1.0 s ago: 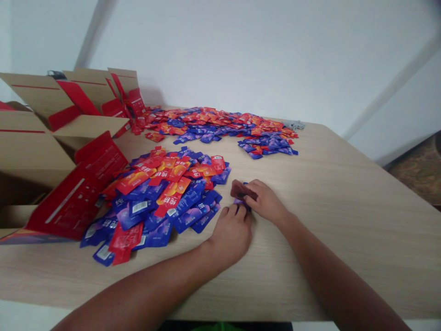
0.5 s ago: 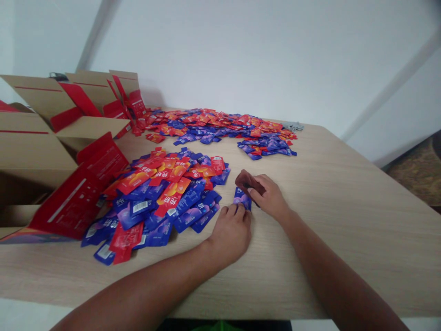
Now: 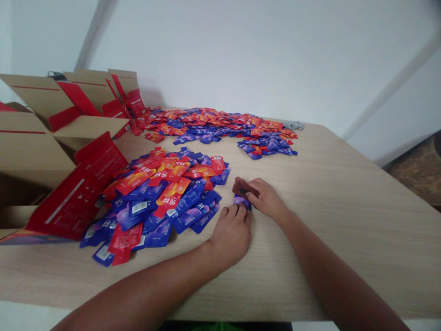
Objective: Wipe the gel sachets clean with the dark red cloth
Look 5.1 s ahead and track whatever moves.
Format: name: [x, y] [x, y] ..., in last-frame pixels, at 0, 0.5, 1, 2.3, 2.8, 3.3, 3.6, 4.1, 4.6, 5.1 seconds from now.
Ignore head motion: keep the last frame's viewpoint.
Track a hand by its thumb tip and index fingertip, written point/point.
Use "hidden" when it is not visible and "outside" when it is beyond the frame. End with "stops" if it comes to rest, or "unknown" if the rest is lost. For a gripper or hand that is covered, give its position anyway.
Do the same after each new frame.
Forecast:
dark red cloth: [243, 188] [243, 194] [249, 181] [243, 194] [246, 184] [240, 193] [241, 187] [246, 190] [243, 186] [262, 176]
purple gel sachet: [242, 201] [241, 202] [242, 198] [241, 203] [242, 199] [240, 202] [241, 201] [240, 202] [242, 200] [252, 213]
left hand: [248, 227]/[250, 213] [249, 227]/[250, 215] [249, 226]/[250, 212] [248, 226]/[249, 213] [249, 226]/[250, 213] [249, 227]/[251, 214] [249, 227]/[250, 213] [249, 227]/[249, 215] [248, 226]/[250, 213] [243, 218]/[255, 209]
right hand: [249, 194]/[243, 189] [250, 200]/[243, 192] [252, 188]/[248, 183] [250, 201]/[244, 192] [251, 191]/[244, 185] [248, 199]/[240, 193] [248, 193]/[241, 188] [252, 197]/[245, 189] [250, 192]/[242, 187] [263, 179]/[262, 172]

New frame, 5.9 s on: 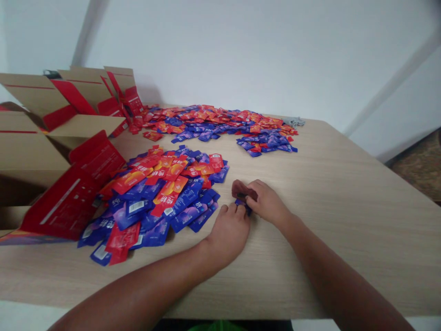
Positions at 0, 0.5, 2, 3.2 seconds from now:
dark red cloth: [242, 190] [256, 178] [254, 178] [242, 193]
left hand: [243, 222]/[244, 222] [246, 224]/[247, 218] [247, 225]/[251, 211] [247, 225]/[251, 212]
right hand: [250, 198]/[246, 194] [257, 186]/[256, 177] [256, 185]/[254, 178] [249, 201]/[241, 194]

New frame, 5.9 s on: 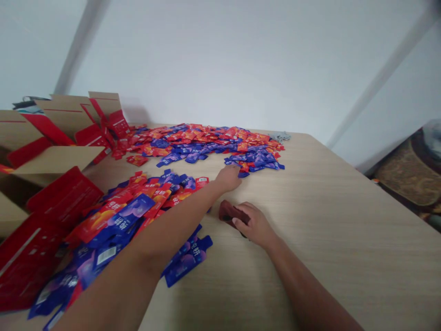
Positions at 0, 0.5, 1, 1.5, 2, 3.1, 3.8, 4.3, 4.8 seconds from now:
dark red cloth: [232, 213] [236, 214] [236, 216] [232, 212] [252, 200] [234, 213] [237, 201] [245, 194] [236, 219]
red-orange gel sachet: [244, 167] [247, 169] [248, 167] [222, 180] [235, 236] [234, 231] [239, 230] [240, 231] [234, 235]
left hand: [240, 180]/[240, 171] [248, 175]/[244, 171] [249, 174]/[246, 173] [215, 178]/[216, 182] [228, 255]/[237, 241] [254, 269]/[246, 241] stops
right hand: [235, 221]/[232, 211] [234, 221]/[231, 213] [233, 226]/[231, 214] [236, 220]/[233, 210] [251, 203]/[251, 200] [240, 221]/[238, 216] [243, 208]/[243, 205] [246, 197]/[247, 193] [242, 229]/[240, 222]

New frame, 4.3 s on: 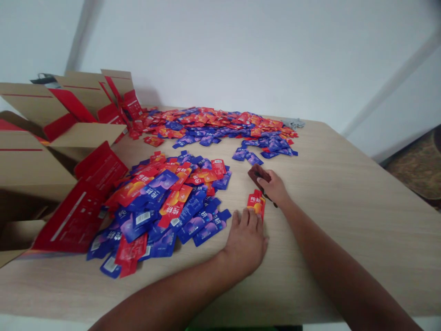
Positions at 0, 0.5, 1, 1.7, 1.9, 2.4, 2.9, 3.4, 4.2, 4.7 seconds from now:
dark red cloth: [258, 176] [251, 196] [251, 185] [252, 195] [249, 193] [253, 182] [249, 196] [255, 185] [255, 186] [252, 190]
right hand: [260, 178]/[260, 175] [256, 205]/[255, 199] [256, 192]/[256, 189] [256, 202]/[253, 194] [253, 201]/[251, 193] [255, 188]/[257, 182] [254, 203]/[252, 195] [256, 192]/[257, 185] [258, 193]/[258, 187] [254, 197]/[253, 191]

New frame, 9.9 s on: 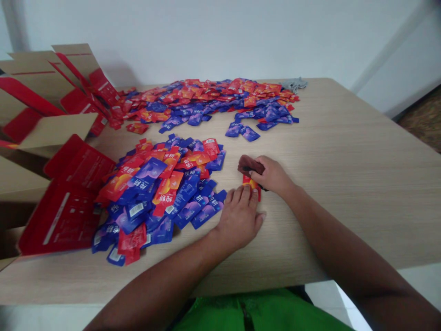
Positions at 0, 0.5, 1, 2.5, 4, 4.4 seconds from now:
dark red cloth: [249, 165] [247, 171] [245, 175] [250, 165] [247, 170] [248, 168]
red-orange gel sachet: [251, 186] [251, 187] [253, 192] [257, 193] [251, 189] [250, 188]
left hand: [264, 215]/[258, 192] [264, 215]/[258, 192] [264, 215]/[258, 192] [257, 214]/[261, 207] [255, 205]/[257, 191] [255, 206]/[257, 190]

